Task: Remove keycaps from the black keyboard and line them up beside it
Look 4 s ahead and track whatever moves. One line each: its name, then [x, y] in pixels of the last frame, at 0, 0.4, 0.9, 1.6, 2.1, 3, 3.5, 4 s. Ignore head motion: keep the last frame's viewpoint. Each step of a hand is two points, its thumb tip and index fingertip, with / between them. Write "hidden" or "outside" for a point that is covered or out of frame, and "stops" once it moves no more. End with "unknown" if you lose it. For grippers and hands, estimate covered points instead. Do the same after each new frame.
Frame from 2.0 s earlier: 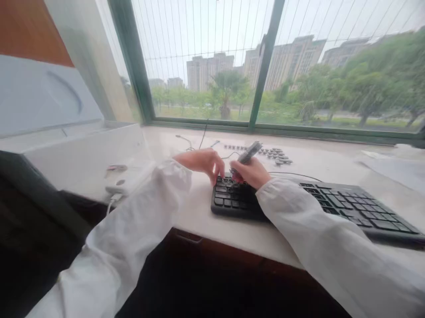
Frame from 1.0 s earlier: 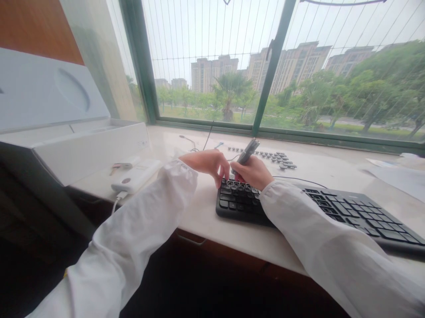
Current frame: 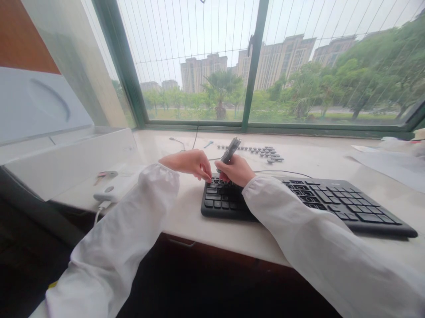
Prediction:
grey pen-shaped prying tool: [228, 155] [225, 156] [227, 155] [225, 154] [217, 153] [218, 154] [228, 155] [215, 154]
right hand: [218, 164]/[221, 174] [215, 164]/[219, 172] [217, 165]/[221, 173] [214, 164]/[218, 169] [208, 163]/[214, 163] [210, 162]/[215, 162] [217, 159]/[219, 167] [207, 164]/[210, 163]

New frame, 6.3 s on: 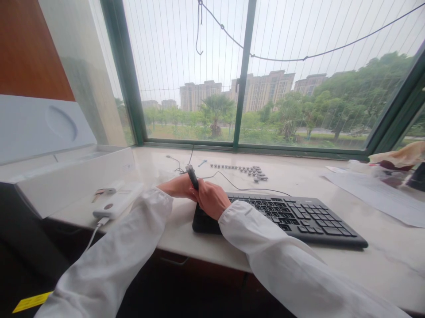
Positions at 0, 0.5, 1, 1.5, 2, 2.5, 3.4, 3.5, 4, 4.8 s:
grey pen-shaped prying tool: [194, 180] [196, 181] [193, 182] [202, 175] [200, 177] [197, 181] [196, 179] [198, 177] [203, 176] [220, 162]
left hand: [199, 198]/[194, 195] [198, 198]/[196, 194] [198, 199]/[196, 196] [198, 201]/[202, 195] [198, 200]/[200, 196] [198, 198]/[198, 195] [198, 199]/[200, 194] [199, 199]/[199, 194] [199, 199]/[195, 196] [201, 200]/[204, 196]
right hand: [193, 189]/[197, 189] [193, 189]/[197, 187] [193, 192]/[195, 188] [198, 186]/[201, 185] [197, 189]/[200, 187] [195, 192]/[197, 189] [193, 189]/[198, 188] [195, 187]/[200, 186] [197, 186]/[202, 186] [209, 169]/[213, 172]

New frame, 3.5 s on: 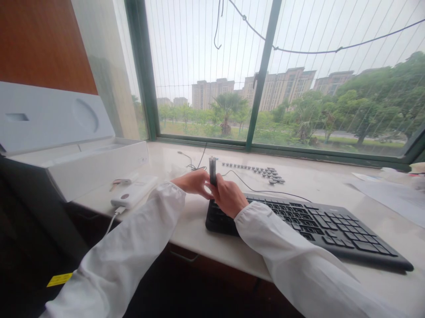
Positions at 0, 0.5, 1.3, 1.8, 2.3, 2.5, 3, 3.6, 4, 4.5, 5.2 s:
grey pen-shaped prying tool: [212, 174] [218, 173] [236, 160] [231, 169] [227, 169] [229, 168] [229, 167] [232, 157] [260, 153] [253, 153] [252, 153]
small black keycap: hidden hidden [216, 195] [218, 181] [219, 177] [219, 177] [216, 178] [218, 164] stops
left hand: [211, 197]/[212, 192] [212, 197]/[208, 193] [214, 198]/[217, 194] [215, 183]/[218, 180] [219, 180]/[219, 176] [219, 180]/[217, 176] [218, 183]/[214, 178] [218, 168]/[213, 165] [221, 165]/[219, 162] [219, 166]/[218, 163] [220, 164]/[218, 159]
right hand: [209, 184]/[213, 184] [211, 183]/[216, 183] [225, 167]/[228, 170] [226, 176]/[226, 184] [222, 178]/[224, 189] [224, 177]/[224, 187] [225, 175]/[227, 179] [237, 169]/[236, 169] [259, 161]/[259, 164] [254, 163]/[254, 164] [253, 163]/[253, 165]

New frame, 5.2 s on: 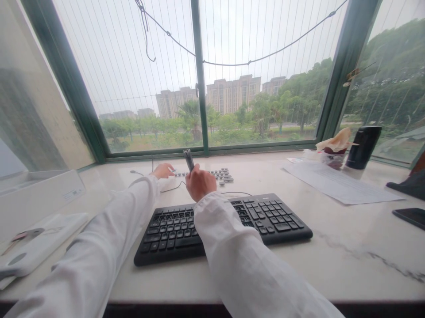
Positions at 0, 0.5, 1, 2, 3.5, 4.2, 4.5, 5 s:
grey pen-shaped prying tool: [190, 163] [196, 156] [254, 155] [235, 178] [224, 185] [217, 186] [214, 186] [209, 184]
left hand: [176, 176]/[174, 171] [184, 172]/[184, 172] [212, 179]/[211, 182] [210, 220]/[209, 216] stops
right hand: [191, 173]/[194, 174] [192, 162]/[197, 161] [240, 162]/[240, 169] [223, 190]/[226, 202] [213, 197]/[218, 205] [209, 199]/[212, 203] [207, 203]/[208, 202] [204, 197]/[206, 200]

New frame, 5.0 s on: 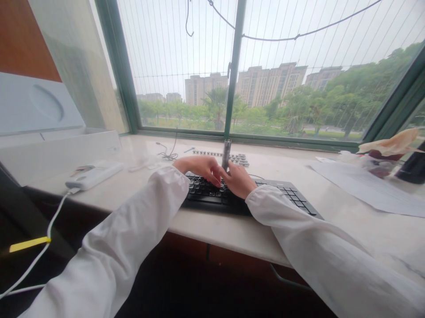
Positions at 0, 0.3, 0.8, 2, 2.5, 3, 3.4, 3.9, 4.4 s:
grey pen-shaped prying tool: [226, 157] [233, 159] [230, 160] [235, 153] [236, 158] [233, 158] stops
right hand: [218, 167]/[219, 172] [222, 172]/[223, 177] [220, 172]/[222, 175] [226, 164]/[227, 164] [225, 167]/[224, 175] [223, 169]/[223, 172] stops

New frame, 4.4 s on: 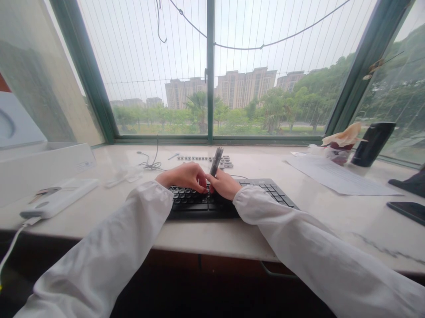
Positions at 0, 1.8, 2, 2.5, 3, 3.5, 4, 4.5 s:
grey pen-shaped prying tool: [215, 163] [211, 166] [211, 167] [210, 167] [210, 167] [226, 154] [220, 160] [245, 146]
small black keycap: [209, 193] [209, 193] [209, 193] [209, 193] [209, 193] [208, 180] [211, 175] [204, 168]
left hand: [204, 192]/[205, 190] [203, 192]/[202, 187] [202, 192]/[201, 187] [202, 192]/[198, 188] [202, 192]/[197, 188] [207, 184]/[209, 181] [210, 176]/[212, 173] [204, 169]/[204, 167]
right hand: [206, 175]/[206, 178] [203, 177]/[206, 176] [203, 178]/[206, 177] [203, 178]/[207, 177] [203, 178]/[205, 176] [220, 163]/[220, 171] [212, 172]/[216, 178] [237, 152]/[239, 154]

